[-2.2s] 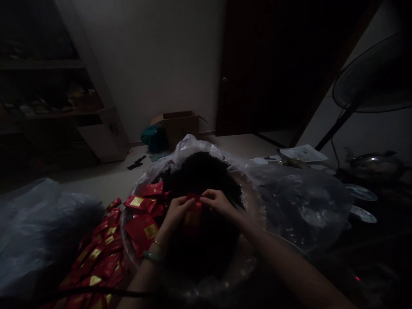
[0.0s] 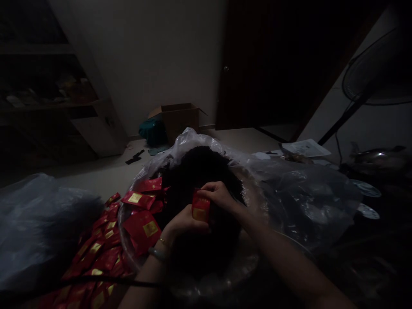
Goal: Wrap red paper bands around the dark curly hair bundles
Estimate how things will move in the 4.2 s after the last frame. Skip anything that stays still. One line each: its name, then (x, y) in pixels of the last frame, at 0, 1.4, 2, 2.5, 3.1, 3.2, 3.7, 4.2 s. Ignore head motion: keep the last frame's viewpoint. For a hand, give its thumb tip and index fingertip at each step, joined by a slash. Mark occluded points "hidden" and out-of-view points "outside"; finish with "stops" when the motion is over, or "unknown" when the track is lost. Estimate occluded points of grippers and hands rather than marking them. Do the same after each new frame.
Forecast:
red foil pouch with gold label: (201, 210) (191, 208) (200, 218) (204, 218) (200, 212) (201, 215) stops
small metal scoop: hidden (217, 197) (204, 196) (207, 193) (206, 189) (205, 191) stops
left hand: (210, 229)/(212, 218) (197, 198)/(199, 194) (212, 210)/(209, 211) (206, 204)/(214, 213) (192, 194)/(212, 208) (194, 194)/(213, 211) (196, 194)/(214, 212) (195, 194)/(214, 207)
right hand: (197, 193)/(198, 195) (217, 206)/(218, 199) (203, 205)/(199, 198) (204, 198)/(202, 193) (207, 197)/(205, 190) (207, 198)/(204, 193) (207, 196)/(203, 191) (205, 197)/(201, 194)

